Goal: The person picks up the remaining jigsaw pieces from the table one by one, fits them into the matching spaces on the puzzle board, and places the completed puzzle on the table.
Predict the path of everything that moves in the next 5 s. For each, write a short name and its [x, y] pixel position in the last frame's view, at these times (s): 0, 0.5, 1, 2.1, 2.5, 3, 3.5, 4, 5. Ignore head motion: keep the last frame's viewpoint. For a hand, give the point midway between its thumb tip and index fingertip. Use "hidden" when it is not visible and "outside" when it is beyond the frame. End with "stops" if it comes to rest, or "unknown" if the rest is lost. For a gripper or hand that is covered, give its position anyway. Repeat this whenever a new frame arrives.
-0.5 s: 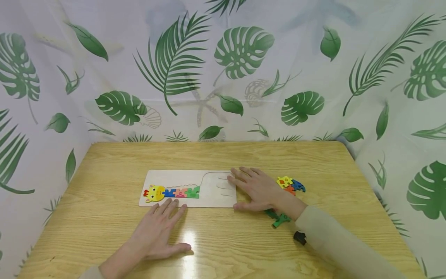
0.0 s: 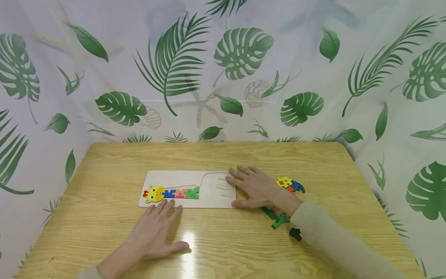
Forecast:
wooden giraffe puzzle board: [189, 189] [189, 189] [190, 189] [197, 187] [198, 186] [199, 186] [201, 186] [203, 186] [206, 186]
left hand: [196, 218] [196, 215] [196, 213] [197, 203] [197, 200] [195, 195] [196, 192] [198, 190] [201, 187]

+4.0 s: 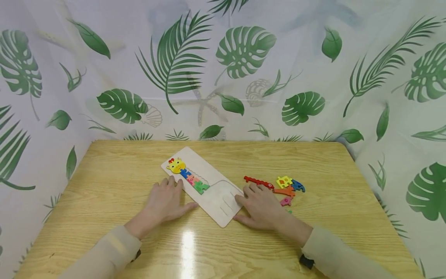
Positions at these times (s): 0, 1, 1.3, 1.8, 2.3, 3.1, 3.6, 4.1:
wooden giraffe puzzle board: [203, 184] [206, 185] [207, 185] [208, 186] [210, 186] [213, 188] [216, 189] [217, 189]
left hand: [198, 188] [202, 186] [202, 184] [203, 183] [204, 184] [207, 184] [210, 184] [211, 186]

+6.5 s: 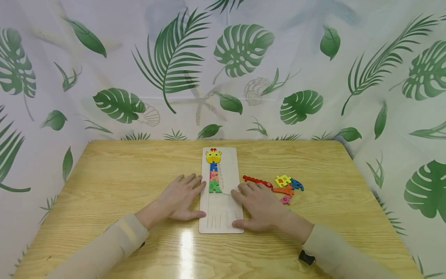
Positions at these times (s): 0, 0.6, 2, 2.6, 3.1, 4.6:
right hand: [238, 202] [247, 192] [257, 179] [257, 179] [256, 178] [251, 176]

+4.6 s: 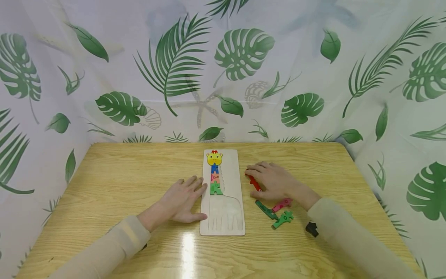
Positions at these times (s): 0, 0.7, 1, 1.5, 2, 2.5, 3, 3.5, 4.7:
long red puzzle piece: [254, 183] [255, 183] [255, 184] [255, 183] [255, 183] [254, 182] [252, 180] [246, 179] [229, 180]
right hand: [252, 178] [254, 180] [255, 180] [256, 180] [255, 179] [255, 179] [253, 178] [248, 176] [232, 177]

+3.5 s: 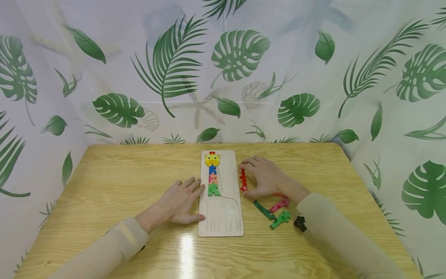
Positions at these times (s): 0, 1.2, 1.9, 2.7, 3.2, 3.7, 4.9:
long red puzzle piece: [243, 180] [227, 181] [223, 179] [220, 179] [219, 179] stops
right hand: [245, 176] [229, 178] [225, 176] [223, 176] stops

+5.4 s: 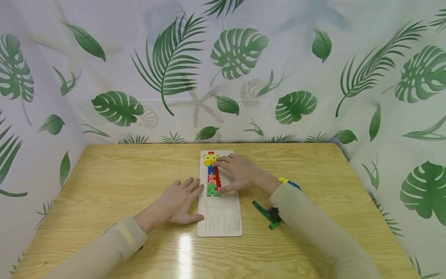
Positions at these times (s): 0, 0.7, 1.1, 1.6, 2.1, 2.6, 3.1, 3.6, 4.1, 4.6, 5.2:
right hand: [222, 174] [223, 174] [224, 174] [230, 174] [238, 174] [247, 171] [256, 168] [266, 169] [270, 170] [273, 171] [274, 172]

